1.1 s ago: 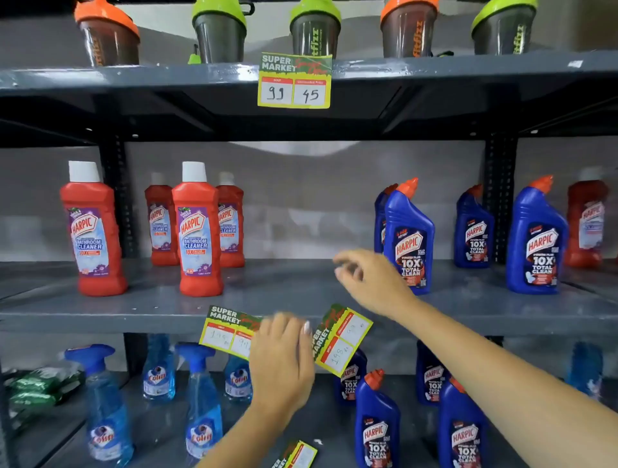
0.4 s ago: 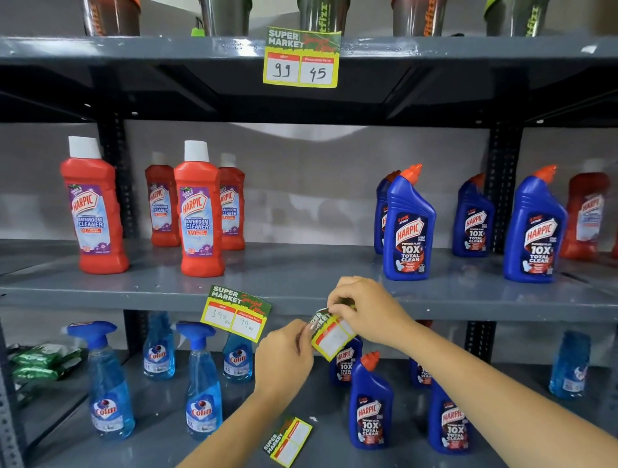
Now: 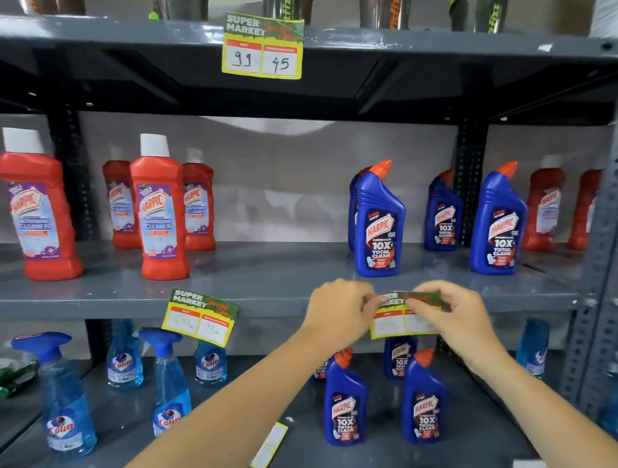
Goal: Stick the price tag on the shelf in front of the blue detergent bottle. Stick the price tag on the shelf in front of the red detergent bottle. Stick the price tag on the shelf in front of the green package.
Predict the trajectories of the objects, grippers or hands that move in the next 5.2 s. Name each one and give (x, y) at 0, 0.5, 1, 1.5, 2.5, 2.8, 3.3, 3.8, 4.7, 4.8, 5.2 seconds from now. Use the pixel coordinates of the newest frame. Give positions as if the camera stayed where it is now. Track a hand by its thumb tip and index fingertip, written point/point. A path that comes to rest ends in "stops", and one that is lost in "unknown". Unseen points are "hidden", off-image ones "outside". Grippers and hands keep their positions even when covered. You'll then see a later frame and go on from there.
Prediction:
yellow-green supermarket price tag: (407, 315) (446, 321) stops
yellow-green supermarket price tag: (200, 317) (200, 317) (200, 317) (200, 317) (106, 331) (125, 339) (107, 325) stops
left hand: (384, 293)/(368, 305) (423, 295)/(405, 299) (410, 301)/(389, 292) (169, 295)/(162, 284) (89, 316)/(82, 330) (106, 323)/(98, 344) (79, 309)/(68, 343) (81, 326)/(63, 329) outside outside outside
right hand: (408, 304)/(410, 297) (447, 304)/(448, 303) (449, 303)/(490, 288) (253, 319)/(254, 308) (121, 309)/(128, 313) (134, 314)/(149, 318) (120, 306)/(139, 292) (196, 336)/(189, 331) outside outside outside

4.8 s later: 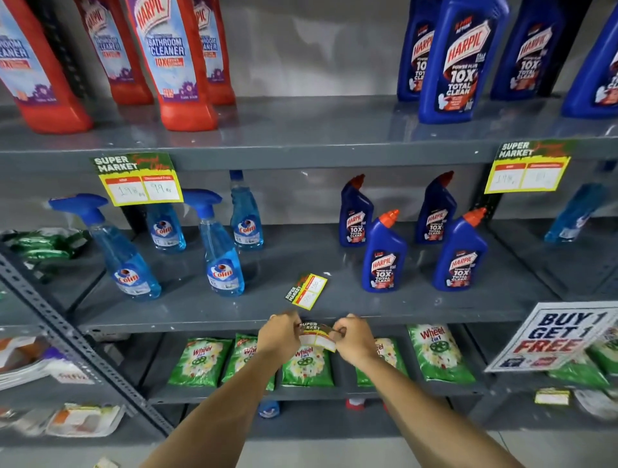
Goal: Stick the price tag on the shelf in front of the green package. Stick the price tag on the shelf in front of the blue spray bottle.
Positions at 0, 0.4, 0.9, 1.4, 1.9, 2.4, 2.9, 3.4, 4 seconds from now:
curled yellow-green price tag: (317, 335) (377, 336) (435, 323) (437, 322) (437, 323) (446, 323) stops
yellow-green price tag: (306, 290) (306, 290) (306, 290) (306, 290) (306, 290) (304, 292) (300, 288) (191, 341) (190, 335)
left hand: (297, 326)/(298, 327) (362, 328)/(358, 334) (423, 321)/(418, 318) (429, 317)/(409, 308) (413, 318)/(403, 315) (288, 293)/(269, 302) (283, 289)/(282, 295) (179, 333)/(173, 337) (172, 326)/(161, 321)
right hand: (333, 334)/(332, 338) (385, 339)/(383, 336) (446, 323)/(448, 321) (447, 320)/(470, 323) (454, 322)/(465, 297) (307, 281)/(308, 261) (299, 282)/(300, 281) (198, 331)/(201, 331) (192, 326)/(216, 308)

